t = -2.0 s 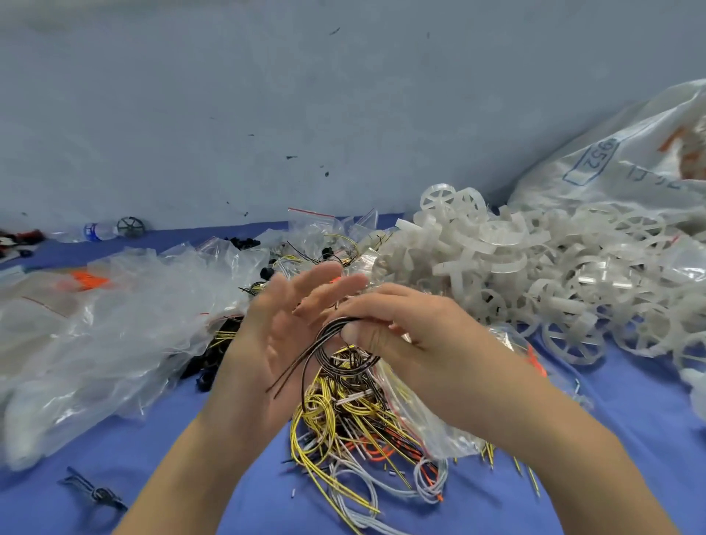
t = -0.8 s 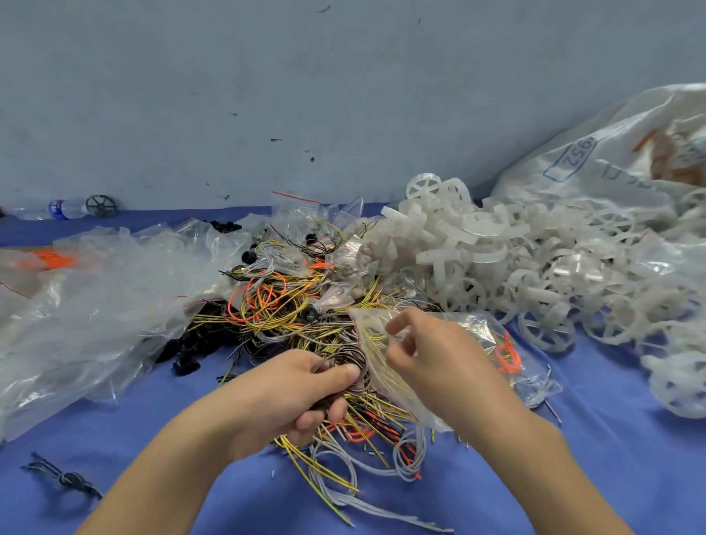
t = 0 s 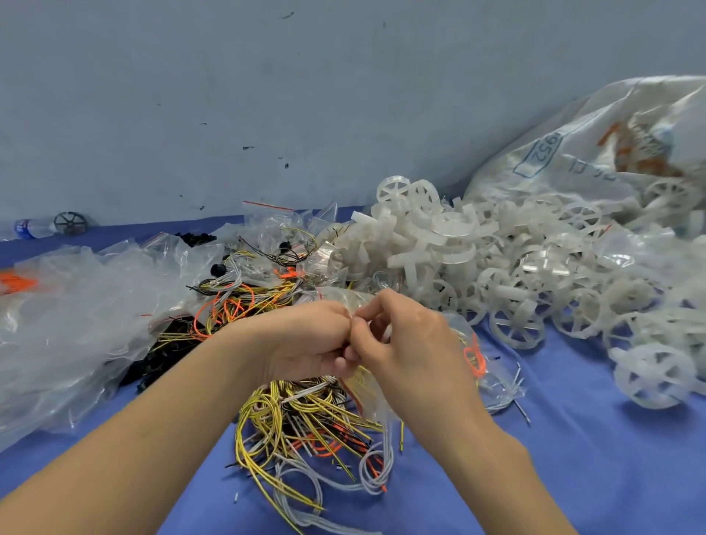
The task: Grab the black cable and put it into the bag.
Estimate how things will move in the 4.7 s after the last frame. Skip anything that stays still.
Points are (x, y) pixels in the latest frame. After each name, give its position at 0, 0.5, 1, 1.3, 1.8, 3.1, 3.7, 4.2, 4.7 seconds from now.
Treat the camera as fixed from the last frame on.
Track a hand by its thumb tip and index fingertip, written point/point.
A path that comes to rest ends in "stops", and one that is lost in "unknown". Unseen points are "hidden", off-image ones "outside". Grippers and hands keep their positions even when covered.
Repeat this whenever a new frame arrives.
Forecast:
clear zip bag with red seal holding orange cable: (419, 362) (419, 376) (398, 360) (394, 363) (393, 364) (403, 366) (408, 365) (404, 339) (396, 353)
right hand: (352, 320)/(357, 326) (333, 334)/(336, 342) (351, 306)/(356, 320) (334, 318)/(339, 332) (329, 325)/(334, 337) (324, 343)/(333, 350) (333, 333)/(342, 344) (413, 292)/(408, 308) (379, 309)/(379, 326)

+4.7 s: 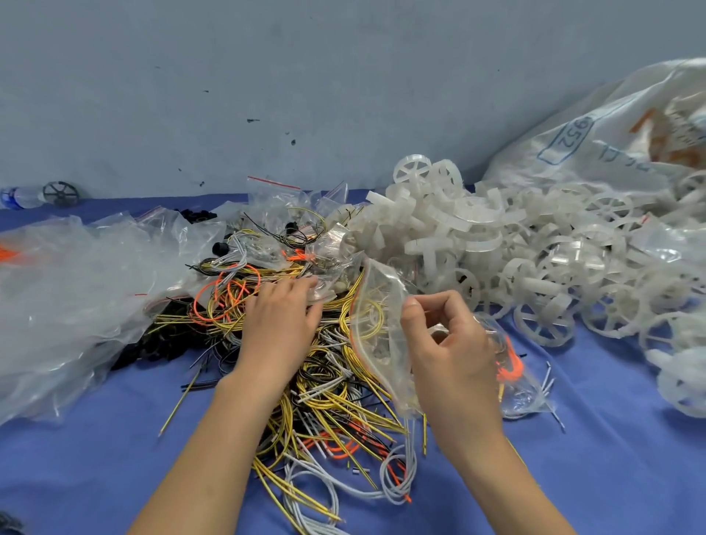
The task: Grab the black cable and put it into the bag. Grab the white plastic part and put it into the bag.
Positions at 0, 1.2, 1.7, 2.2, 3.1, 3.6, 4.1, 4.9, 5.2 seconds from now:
clear zip bag with red seal holding orange cable: (425, 347) (446, 357) (453, 362) (460, 364) (456, 363) (467, 351) (439, 365) (455, 362) (455, 362)
white plastic spoked wheel: hidden (378, 241) (375, 244) (363, 291) hidden hidden (460, 348) (466, 328) hidden
white plastic spoked wheel: hidden hidden hidden hidden hidden hidden hidden (538, 280) (426, 271)
left hand: (319, 297)/(313, 277) (380, 220)/(374, 209) (371, 220)/(364, 217) (319, 289)/(349, 306) (368, 310)/(378, 325) unknown
right hand: (409, 298)/(408, 318) (388, 326)/(391, 340) (393, 326)/(396, 341) (389, 311)/(395, 332) (359, 305)/(366, 314) (350, 313)/(352, 319) (455, 263)/(448, 265) (530, 255)/(537, 244) (401, 279)/(409, 217)

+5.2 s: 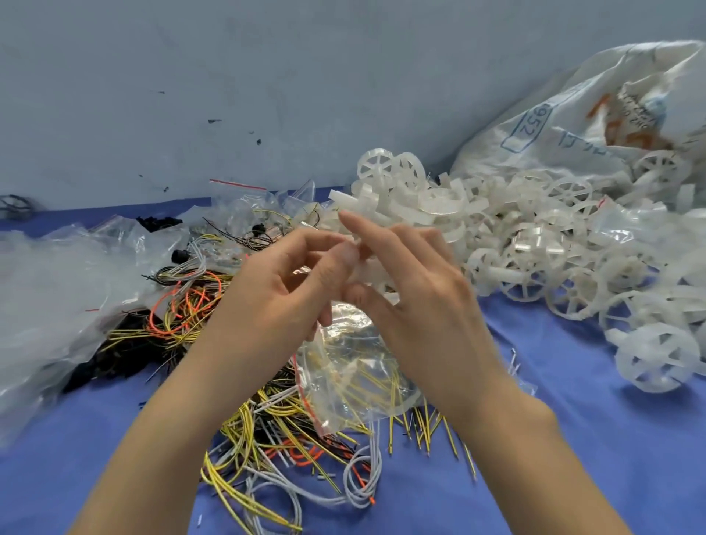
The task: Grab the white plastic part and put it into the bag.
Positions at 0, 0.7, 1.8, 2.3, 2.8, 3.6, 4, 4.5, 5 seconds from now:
clear zip bag with red seal holding orange cable: (381, 370) (408, 355) (437, 374) (438, 373) (436, 379) (430, 384) (437, 381) (438, 383) (443, 383)
white plastic spoked wheel: (370, 268) (287, 356) hidden hidden hidden hidden hidden hidden hidden
small clear bag of metal parts: (257, 321) (257, 321) (257, 321) (257, 321) (269, 316) (282, 311) (260, 297) (276, 333) (316, 394)
left hand: (349, 250)/(360, 246) (250, 340)/(267, 367) unknown
right hand: (347, 278)/(351, 213) (317, 339)/(338, 334) (296, 335)/(307, 334) (289, 341)/(295, 344) (338, 321)/(348, 330) (334, 331)/(344, 343) (348, 330)/(356, 342) (357, 318)/(363, 331) (330, 329)/(341, 338)

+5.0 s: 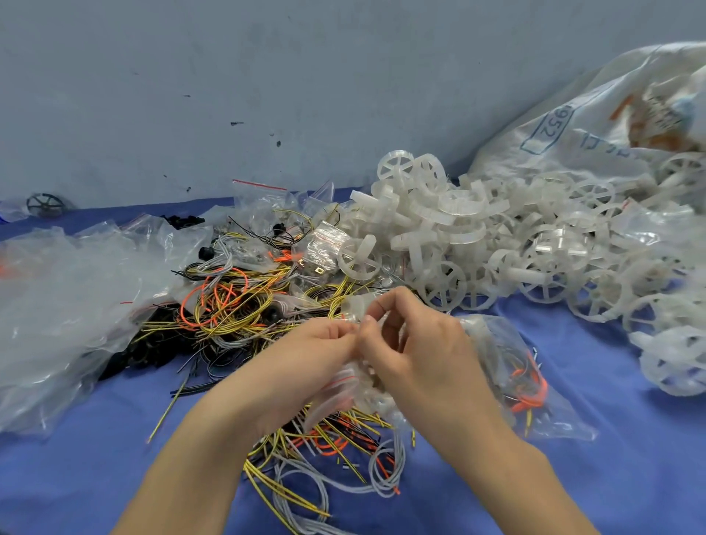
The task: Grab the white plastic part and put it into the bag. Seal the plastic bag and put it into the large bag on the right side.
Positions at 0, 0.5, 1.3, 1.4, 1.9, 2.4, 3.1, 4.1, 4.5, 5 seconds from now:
clear zip bag with red seal holding orange cable: (474, 375) (473, 370) (443, 378) (443, 380) (424, 373) (383, 307) (412, 322) (395, 319) (382, 327) (369, 340)
small clear bag of metal parts: (347, 384) (365, 382) (395, 378) (393, 380) (389, 368) (358, 282) (389, 315) (366, 317) (356, 319) (343, 327)
left hand: (376, 333)/(386, 356) (400, 330)/(420, 338) (328, 298)/(366, 324) (343, 311)/(374, 330) (358, 321)/(376, 336) (330, 187)/(338, 195) (371, 269)/(373, 297) (333, 228)/(334, 238) (322, 222)/(322, 214) (362, 245)/(368, 247)
right hand: (360, 322)/(370, 332) (346, 336)/(348, 339) (376, 275)/(368, 274) (358, 296)/(356, 293) (368, 278)/(376, 304) (427, 167)/(417, 186) (435, 202)/(423, 214) (452, 198)/(437, 209) (424, 210)/(414, 216) (361, 238)/(356, 228)

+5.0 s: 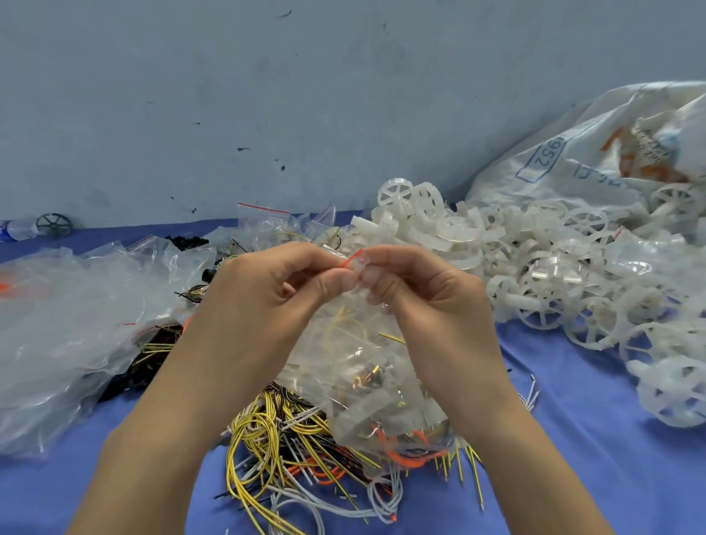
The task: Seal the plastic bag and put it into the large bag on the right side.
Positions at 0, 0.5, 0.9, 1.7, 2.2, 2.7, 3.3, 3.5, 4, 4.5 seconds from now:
clear zip bag with red seal holding orange cable: (366, 370) (370, 367) (388, 356) (369, 351) (367, 358) (375, 357) (372, 360) (370, 356) (365, 354) (384, 360)
small clear bag of metal parts: (342, 359) (340, 361) (366, 352) (346, 345) (351, 358) (355, 360) (347, 360) (345, 356) (343, 348) (364, 360)
left hand: (361, 278)/(367, 280) (342, 274)/(336, 277) (330, 292)/(327, 301) (343, 248)/(342, 223) (376, 239)/(369, 260) (376, 252)/(377, 280) (387, 244)/(372, 285) (364, 253)/(351, 294) (362, 250)/(360, 252) (413, 234)/(398, 261)
right hand: (360, 270)/(355, 261) (376, 258)/(365, 259) (429, 235)/(418, 235) (413, 239)/(405, 232) (377, 249)/(370, 240) (390, 246)/(384, 249) (379, 257)/(373, 262) (395, 255)/(388, 242) (401, 248)/(385, 256) (386, 260)/(385, 258)

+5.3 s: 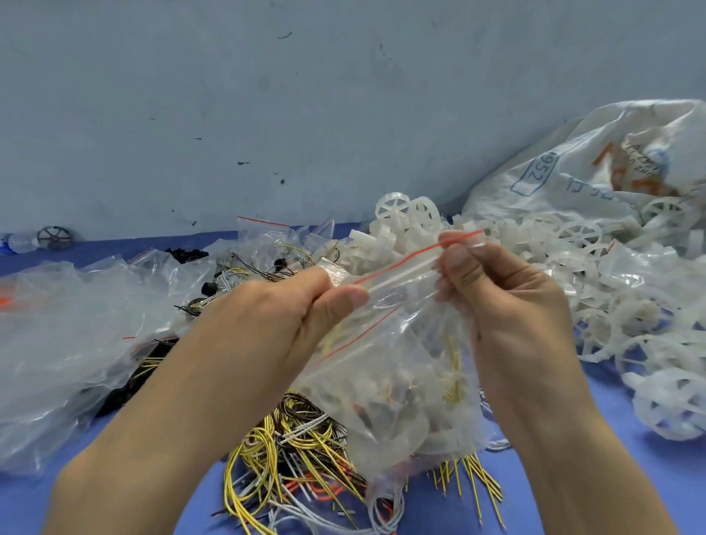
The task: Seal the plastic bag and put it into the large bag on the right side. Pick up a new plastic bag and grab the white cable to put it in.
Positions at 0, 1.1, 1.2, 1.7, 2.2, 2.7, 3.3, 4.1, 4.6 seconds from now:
clear zip bag with red seal holding orange cable: (395, 366) (421, 386) (427, 384) (485, 367) (647, 340) outside (645, 243) hidden hidden
small clear bag of metal parts: (370, 364) (404, 402) (407, 400) (444, 379) (550, 347) hidden hidden hidden hidden
left hand: (362, 291)/(310, 325) (434, 286)/(408, 305) (429, 298)/(401, 312) (429, 353)/(385, 390) (503, 301)/(472, 320) (685, 134)/(670, 170) (512, 248)/(515, 257) (122, 358)/(121, 346) (121, 359)/(127, 334)
right hand: (447, 254)/(438, 248) (415, 265)/(403, 273) (417, 261)/(410, 267) (466, 237)/(468, 240) (632, 210)/(630, 212) outside (507, 197)/(494, 188) (261, 312)/(246, 297) (288, 304)/(272, 291)

